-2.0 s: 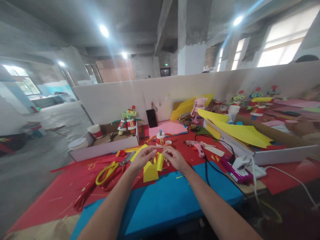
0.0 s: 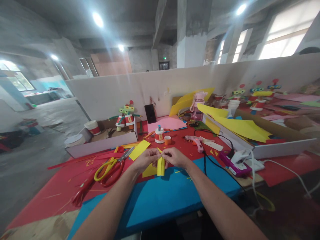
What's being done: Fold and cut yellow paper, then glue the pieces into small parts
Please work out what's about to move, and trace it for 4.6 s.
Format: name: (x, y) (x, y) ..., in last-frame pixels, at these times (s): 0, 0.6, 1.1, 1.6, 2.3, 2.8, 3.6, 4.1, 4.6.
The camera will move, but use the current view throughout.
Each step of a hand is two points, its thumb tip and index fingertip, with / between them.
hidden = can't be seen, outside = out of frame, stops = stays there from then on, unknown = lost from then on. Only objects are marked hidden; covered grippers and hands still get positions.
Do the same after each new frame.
rolled yellow paper tube: (161, 166) (159, 154) (161, 148) (163, 144) (161, 146) (162, 146) (160, 147) stops
left hand: (163, 156)/(159, 159) (153, 144)/(154, 147) (160, 149)/(157, 148) (156, 144)/(154, 144) (162, 148)/(156, 156) (162, 149)/(157, 158) (161, 148)/(156, 156) (163, 150)/(161, 154) (160, 148)/(161, 148)
right hand: (159, 156)/(163, 160) (162, 149)/(163, 151) (165, 144)/(164, 146) (166, 144)/(166, 145) (162, 147)/(162, 149) (162, 148)/(162, 148) (162, 149)/(161, 149) (168, 143)/(169, 144) (163, 148)/(163, 143)

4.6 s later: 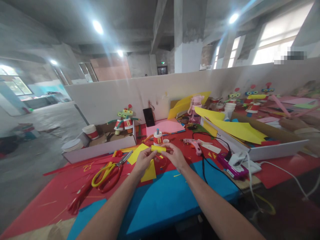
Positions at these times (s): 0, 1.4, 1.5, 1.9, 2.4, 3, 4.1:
pink hot glue gun: (194, 143) (187, 146) (181, 148) (174, 148) (173, 149) (173, 150) (173, 152)
right hand: (162, 152)/(162, 147) (185, 154)/(182, 152) (182, 156)/(178, 155) (177, 156)/(175, 150) (175, 158)/(174, 147) (175, 159)/(173, 151) (174, 160)/(174, 153)

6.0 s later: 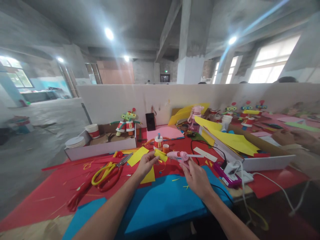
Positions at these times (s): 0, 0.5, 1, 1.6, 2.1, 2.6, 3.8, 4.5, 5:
rolled yellow paper tube: (161, 155) (161, 155) (161, 156) (161, 156) (161, 156) (161, 155) (160, 146) (164, 151) (162, 154)
pink hot glue gun: (179, 157) (180, 156) (177, 156) (180, 157) (181, 157) (188, 157) (189, 151) stops
left hand: (161, 157)/(161, 158) (161, 157)/(161, 158) (161, 157)/(161, 159) (161, 157)/(161, 159) (161, 157)/(162, 158) (160, 156)/(160, 156) (158, 156)/(158, 160) (155, 152)/(155, 148) (157, 154)/(155, 157)
right hand: (182, 164)/(182, 159) (183, 164)/(182, 158) (179, 164)/(179, 157) (183, 165)/(182, 160) (183, 165)/(182, 158) (190, 164)/(190, 157) (159, 150)/(158, 144) (164, 157)/(162, 146) (162, 160)/(159, 149)

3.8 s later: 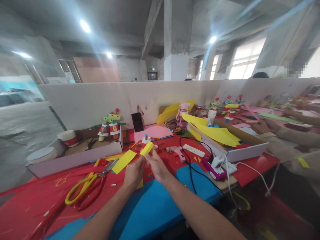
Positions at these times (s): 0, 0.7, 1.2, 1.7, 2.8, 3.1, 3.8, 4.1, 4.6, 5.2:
rolled yellow paper tube: (147, 149) (151, 154) (149, 158) (145, 154) (149, 157) (148, 157) (147, 157) (149, 156) (151, 156) (147, 154)
left hand: (145, 160)/(146, 164) (141, 156)/(141, 152) (144, 159)/(142, 162) (140, 155)/(139, 159) (147, 158)/(145, 165) (148, 159)/(146, 164) (149, 159)/(148, 154) (150, 160)/(149, 156) (146, 158)/(145, 159) (144, 157)/(142, 158)
right hand: (144, 154)/(145, 148) (151, 160)/(149, 149) (150, 165)/(146, 153) (152, 155)/(155, 152) (149, 159)/(150, 161) (149, 159)/(150, 161) (148, 159)/(149, 159) (149, 158)/(150, 159) (152, 156)/(151, 156) (154, 154)/(154, 153)

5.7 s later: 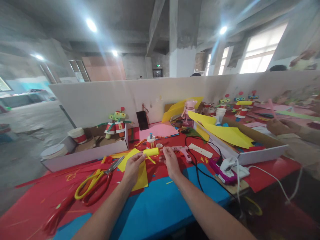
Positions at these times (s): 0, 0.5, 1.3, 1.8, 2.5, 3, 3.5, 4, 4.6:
left hand: (147, 155)/(146, 155) (153, 158)/(151, 160) (153, 160)/(153, 158) (153, 160)/(153, 159) (153, 160)/(154, 160) (152, 159)/(153, 158) (152, 161)/(154, 158) (152, 159)/(155, 158) (151, 157)/(153, 158)
right hand: (164, 148)/(163, 151) (154, 158)/(154, 156) (155, 158)/(156, 158) (153, 160)/(154, 158) (153, 159)/(154, 158) (154, 159)/(156, 158) (153, 159)/(156, 160) (155, 157)/(159, 160) (158, 152)/(156, 156)

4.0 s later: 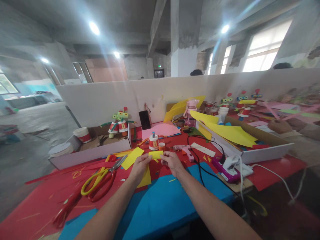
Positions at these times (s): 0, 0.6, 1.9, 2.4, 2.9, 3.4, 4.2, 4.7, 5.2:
rolled yellow paper tube: (156, 155) (155, 153) (160, 150) (159, 148) (159, 150) (155, 152) (156, 155) stops
left hand: (155, 156)/(157, 156) (154, 155)/(156, 156) (149, 152)/(151, 153) (148, 155)/(151, 155) (148, 153)/(148, 158) (153, 155)/(150, 157) (156, 158)/(148, 163) (154, 157)/(147, 163) (156, 157)/(146, 165)
right hand: (158, 155)/(161, 158) (161, 150)/(158, 154) (161, 150)/(161, 154) (162, 149)/(161, 154) (163, 149)/(162, 151) (157, 154)/(158, 155) (156, 155)/(157, 158) (158, 153)/(157, 158) (156, 155)/(158, 158)

